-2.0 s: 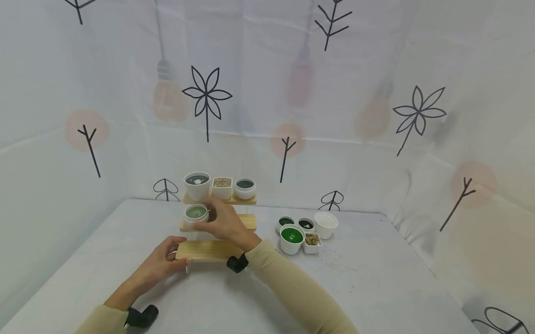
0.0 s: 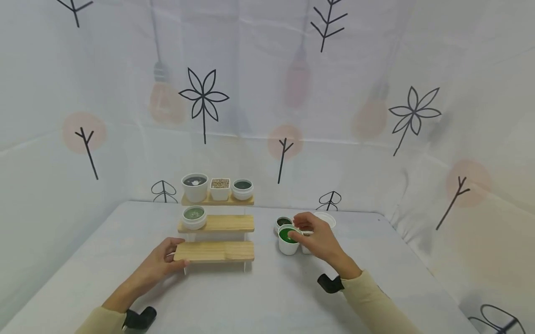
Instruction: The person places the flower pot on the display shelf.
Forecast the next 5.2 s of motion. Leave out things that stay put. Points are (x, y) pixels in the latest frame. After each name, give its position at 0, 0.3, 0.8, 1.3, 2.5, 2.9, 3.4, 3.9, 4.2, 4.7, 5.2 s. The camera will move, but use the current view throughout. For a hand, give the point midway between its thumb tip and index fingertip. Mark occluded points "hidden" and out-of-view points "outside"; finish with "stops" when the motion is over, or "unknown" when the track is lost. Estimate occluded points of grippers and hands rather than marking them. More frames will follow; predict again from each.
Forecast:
square white pot with pebbles: (308, 247) (308, 247) (308, 247) (310, 244) (311, 244) (311, 244) (312, 243) (314, 240) (314, 236) (312, 234) (308, 232)
right hand: (298, 228) (310, 230) (316, 234) (317, 237) (315, 242) (316, 242) (318, 242) (320, 238) (320, 234) (318, 232) (313, 230)

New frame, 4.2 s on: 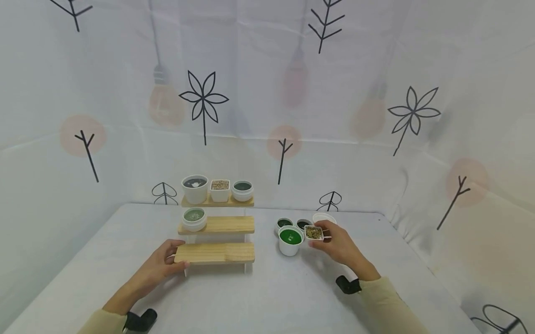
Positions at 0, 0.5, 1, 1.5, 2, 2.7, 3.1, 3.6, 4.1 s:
square white pot with pebbles: (313, 237) (311, 234) (307, 232) (295, 233) (274, 230) (245, 223) (229, 218) (220, 217) (219, 217)
right hand: (320, 235) (318, 232) (313, 231) (301, 232) (280, 229) (249, 222) (233, 216) (224, 216) (224, 217)

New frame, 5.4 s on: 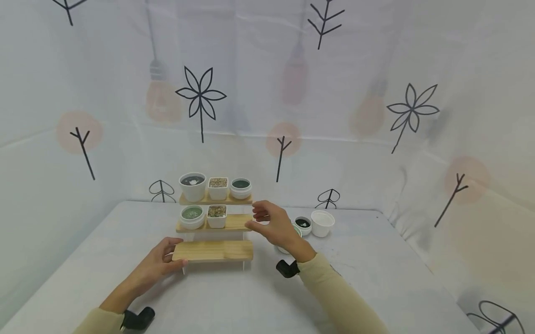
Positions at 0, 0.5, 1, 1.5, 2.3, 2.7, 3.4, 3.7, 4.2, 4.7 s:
large round white pot with bright green filling: (288, 241) (288, 241) (288, 241) (288, 241) (289, 238) (289, 238) (288, 239) (285, 237) (281, 232) (277, 227)
right hand: (256, 216) (281, 221) (293, 225) (296, 227) (295, 234) (296, 235) (295, 235) (292, 233) (287, 229) (282, 223)

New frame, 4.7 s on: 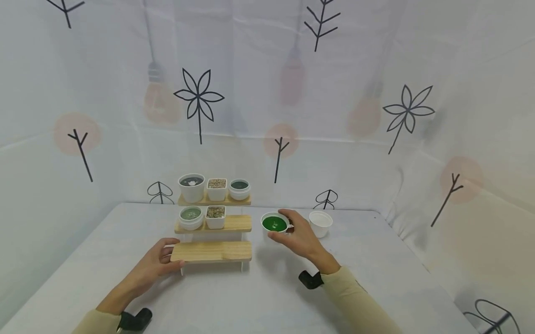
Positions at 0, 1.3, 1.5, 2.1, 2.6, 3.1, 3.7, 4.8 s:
large round white pot with bright green filling: (275, 227) (242, 214) stops
right hand: (281, 223) (249, 210) (247, 211) (251, 211) (267, 215) (287, 219) (301, 215) (322, 212)

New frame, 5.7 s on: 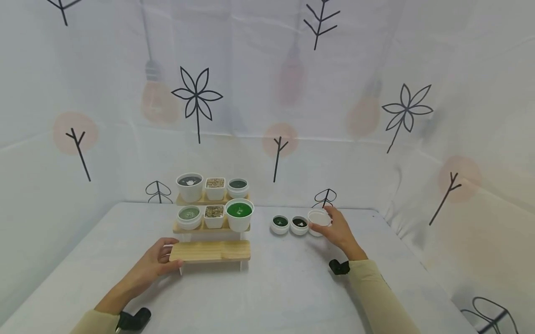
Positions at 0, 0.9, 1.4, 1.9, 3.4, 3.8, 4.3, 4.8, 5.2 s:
empty round white pot: (318, 222) (319, 222) (321, 220) (319, 211) (282, 218) (270, 225) (252, 238) (233, 245) (216, 246)
right hand: (326, 216) (328, 219) (331, 216) (327, 208) (289, 217) (276, 224) (260, 237) (239, 243) (222, 245)

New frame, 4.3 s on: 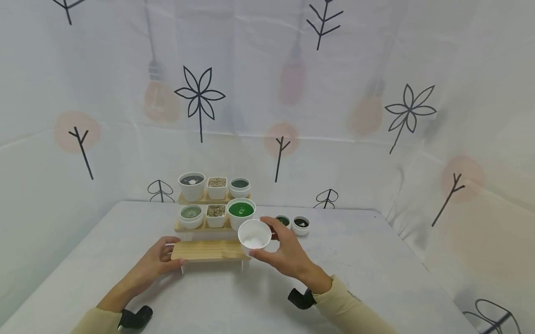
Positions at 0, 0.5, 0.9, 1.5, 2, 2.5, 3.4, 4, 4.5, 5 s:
empty round white pot: (254, 238) (235, 244) (218, 245) (203, 243) (199, 244) stops
right hand: (261, 237) (240, 243) (224, 245) (208, 241) (205, 243) (206, 243) (220, 243) (245, 237) (268, 217) (291, 206)

